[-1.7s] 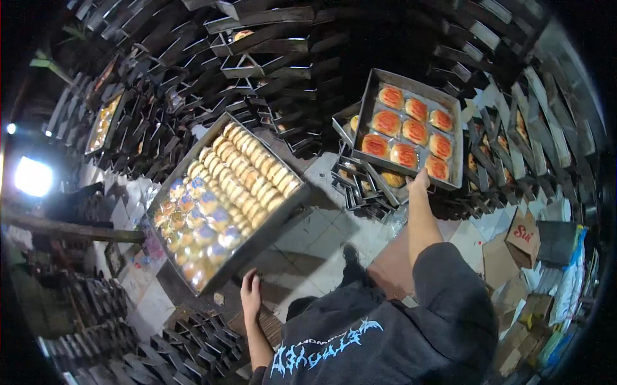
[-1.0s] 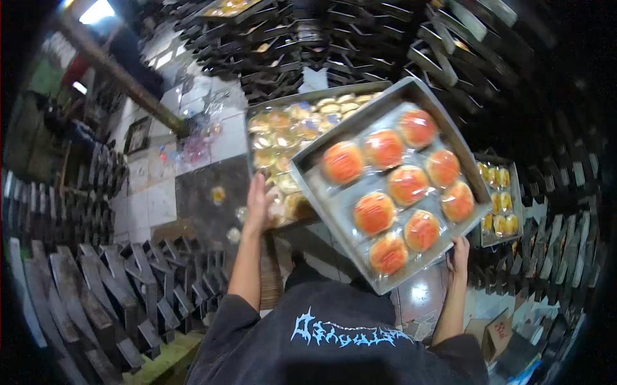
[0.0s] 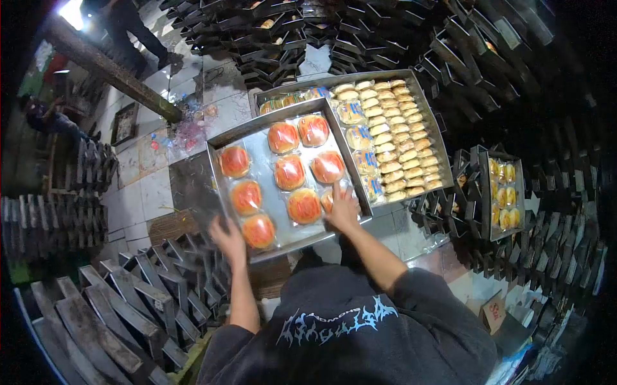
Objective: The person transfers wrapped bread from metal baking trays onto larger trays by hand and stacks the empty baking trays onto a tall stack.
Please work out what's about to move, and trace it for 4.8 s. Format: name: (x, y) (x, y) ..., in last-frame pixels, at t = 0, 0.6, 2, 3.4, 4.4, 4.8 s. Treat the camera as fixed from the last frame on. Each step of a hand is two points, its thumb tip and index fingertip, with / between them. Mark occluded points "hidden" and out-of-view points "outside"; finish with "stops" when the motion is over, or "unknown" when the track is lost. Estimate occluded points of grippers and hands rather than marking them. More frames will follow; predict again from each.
wrapped red-topped bun: (246, 196) (246, 196) (246, 196) (250, 192) (378, 111) (374, 113)
wrapped red-topped bun: (289, 171) (289, 171) (289, 171) (317, 190) (369, 148) (382, 137)
wrapped red-topped bun: (327, 167) (327, 167) (391, 177) (397, 184) stops
wrapped red-topped bun: (304, 205) (304, 205) (385, 155) (391, 166) stops
wrapped red-topped bun: (335, 201) (339, 89) stops
left hand: (228, 217)/(218, 212) (290, 216)/(278, 218) (401, 158)/(382, 137) (264, 192)/(240, 176) (391, 102)/(376, 93) (293, 221)/(276, 217)
right hand: (326, 213)/(337, 181) (336, 87)/(342, 75) (388, 178)/(397, 161) (308, 200)/(310, 169) (393, 104)/(393, 100) (343, 110)/(344, 106)

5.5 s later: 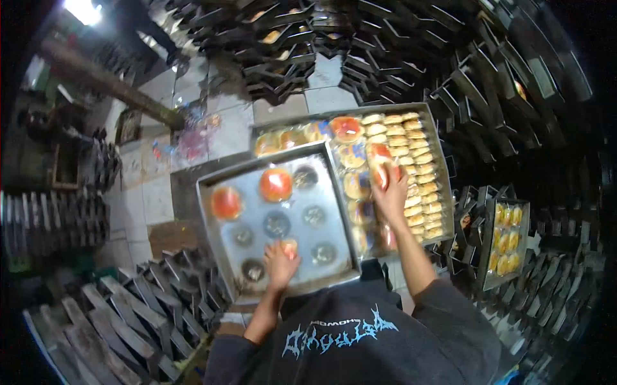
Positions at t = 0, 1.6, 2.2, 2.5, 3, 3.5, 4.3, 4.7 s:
wrapped red-topped bun: (227, 202) (227, 202) (227, 202) (227, 202) (227, 202) (227, 202) (227, 202) (246, 195)
wrapped red-topped bun: (276, 184) (276, 184) (276, 184) (275, 187) (337, 227) (418, 221) (416, 233) (416, 233)
wrapped red-topped bun: (380, 162) (370, 127) stops
wrapped red-topped bun: (287, 250) (341, 224) (337, 247) (291, 295) (271, 275) (425, 196) (413, 210) (413, 210)
left hand: (299, 256)/(277, 236) (358, 206)/(331, 203) (355, 236)/(327, 231) (276, 294)/(283, 280) (252, 274)/(276, 259) (442, 200)/(429, 182) (245, 228)/(231, 225) (236, 194)/(236, 197)
right hand: (374, 181)/(386, 161) (382, 122)/(384, 110) (403, 153)/(405, 153) (278, 186)/(287, 162) (342, 243)/(350, 221) (421, 236)/(425, 222) (392, 213)/(394, 206) (247, 200)/(257, 185)

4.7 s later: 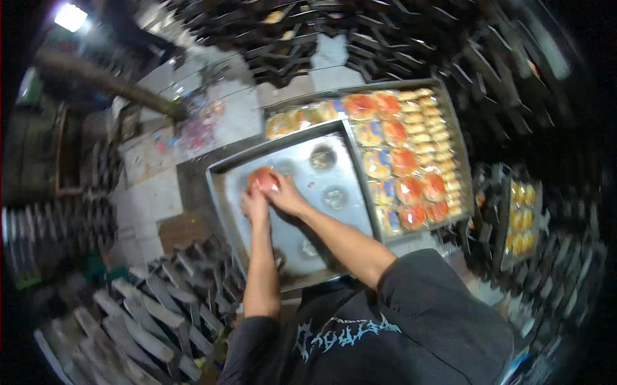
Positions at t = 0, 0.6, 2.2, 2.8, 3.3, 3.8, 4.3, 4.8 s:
metal baking tray of red-topped buns: (292, 204) (324, 198) hidden hidden hidden hidden hidden hidden
wrapped red-topped bun: (262, 181) (434, 151) hidden hidden hidden hidden (429, 161) (429, 161)
metal baking tray of yellow-topped buns: (520, 221) (520, 221) (520, 221) (520, 221) (520, 221) (520, 221) (522, 217) (476, 221)
wrapped yellow-topped bun: (516, 190) (516, 190) hidden hidden hidden hidden (519, 190) (453, 177)
wrapped yellow-topped bun: (524, 193) (524, 193) hidden hidden hidden hidden (527, 194) (480, 174)
wrapped yellow-topped bun: (531, 194) (531, 194) hidden hidden hidden hidden (534, 194) (499, 165)
wrapped yellow-topped bun: (513, 215) (513, 215) hidden hidden hidden hidden (513, 211) (452, 221)
wrapped yellow-topped bun: (520, 220) (520, 220) hidden hidden hidden hidden (522, 218) (483, 216)
wrapped yellow-topped bun: (528, 218) (528, 218) hidden hidden hidden hidden (535, 220) (514, 216)
wrapped yellow-topped bun: (510, 239) (510, 239) hidden hidden hidden hidden (510, 235) (460, 259)
wrapped yellow-topped bun: (520, 242) (520, 242) hidden hidden hidden hidden (522, 241) (488, 247)
wrapped yellow-topped bun: (528, 240) (528, 240) hidden hidden hidden hidden (534, 242) (516, 246)
left hand: (253, 180)/(252, 183) (372, 213)/(366, 208) unknown
right hand: (266, 186)/(275, 169) (434, 156)/(448, 141) unknown

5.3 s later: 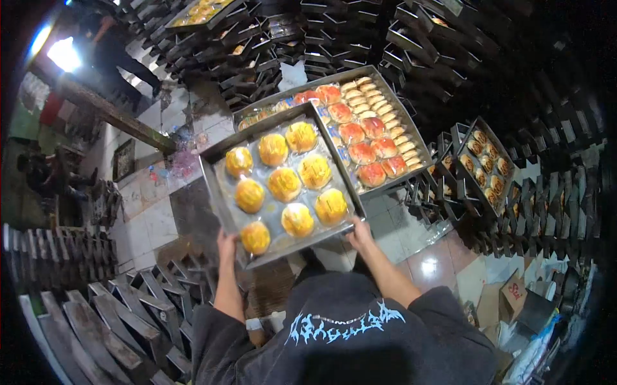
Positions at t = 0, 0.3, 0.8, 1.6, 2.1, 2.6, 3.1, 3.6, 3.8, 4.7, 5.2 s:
wrapped yellow-topped bun: (273, 149) (278, 152) (278, 152) (278, 152) (278, 152) (278, 152) (278, 152) (274, 133) (338, 120) (418, 157) (418, 157)
wrapped yellow-topped bun: (301, 137) (306, 142) (306, 142) (306, 142) (306, 142) (331, 103) (352, 85) stops
wrapped yellow-topped bun: (284, 184) (288, 183) (288, 183) (288, 183) (288, 183) (288, 183) (288, 183) (285, 178) (293, 168) (320, 144) (312, 136)
wrapped yellow-topped bun: (315, 171) (305, 172) (317, 164) (359, 89) (358, 99) stops
wrapped yellow-topped bun: (331, 206) (319, 204) (373, 145) (369, 122) (367, 113) stops
left hand: (234, 229)/(229, 219) (208, 216)/(193, 214) (323, 162)/(302, 157) (368, 83)/(351, 79) (325, 168)/(310, 164) (274, 196)/(258, 197) (304, 209)/(288, 214) (294, 180)/(280, 172) (305, 170)/(283, 155) (331, 140)/(312, 146) (311, 130)/(308, 131)
right hand: (349, 216)/(347, 216) (318, 214)/(333, 195) (367, 152)/(377, 127) (386, 90)/(385, 89) (319, 108)/(322, 99) (324, 97)/(329, 76) (330, 83)/(335, 76) (269, 138)/(269, 113) (338, 121)/(345, 95) (435, 143)/(442, 128) (444, 138)/(448, 133)

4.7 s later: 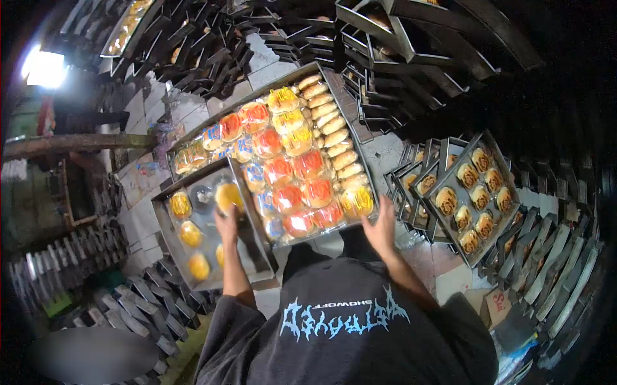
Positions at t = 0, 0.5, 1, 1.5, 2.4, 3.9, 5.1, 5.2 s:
wrapped yellow-topped bun: (180, 204) (180, 204) (180, 204) (180, 204) (180, 204) (180, 204) (313, 102) (314, 102)
wrapped yellow-topped bun: (190, 234) (190, 234) (190, 234) (190, 234) (276, 191) (333, 153) stops
wrapped yellow-topped bun: (228, 197) (209, 204) (345, 177) stops
wrapped yellow-topped bun: (199, 267) (199, 267) (199, 267) (199, 267) (180, 241) (206, 264) (290, 81) (301, 77)
left hand: (233, 202)/(221, 201) (199, 209)/(203, 202) (341, 198)/(334, 199) (197, 286)/(193, 285) (176, 243)/(163, 240) (198, 263)/(182, 262) (293, 68)/(274, 73) (308, 65)/(286, 71)
right hand: (364, 212)/(382, 190) (386, 200)/(401, 186) (365, 179)/(370, 164) (251, 217)/(258, 204) (257, 208)/(269, 182) (198, 219)/(200, 206) (299, 101)/(307, 87) (308, 109)/(312, 95)

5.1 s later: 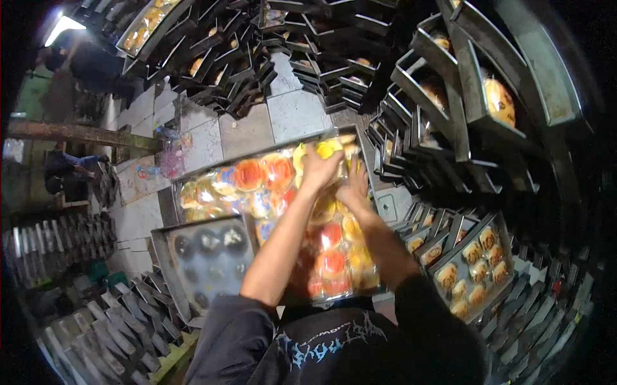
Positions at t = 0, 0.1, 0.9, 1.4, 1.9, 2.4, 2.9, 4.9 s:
metal baking tray of yellow-topped buns: (209, 265) (209, 265) (215, 275) (219, 274) outside hidden hidden hidden
left hand: (340, 148)/(314, 142) (354, 142)/(326, 139) (188, 302)/(193, 301) (179, 319)/(181, 313) unknown
right hand: (335, 180)/(345, 164) (341, 189)/(348, 173) (331, 206)/(334, 199) (258, 326)/(264, 317) outside unknown

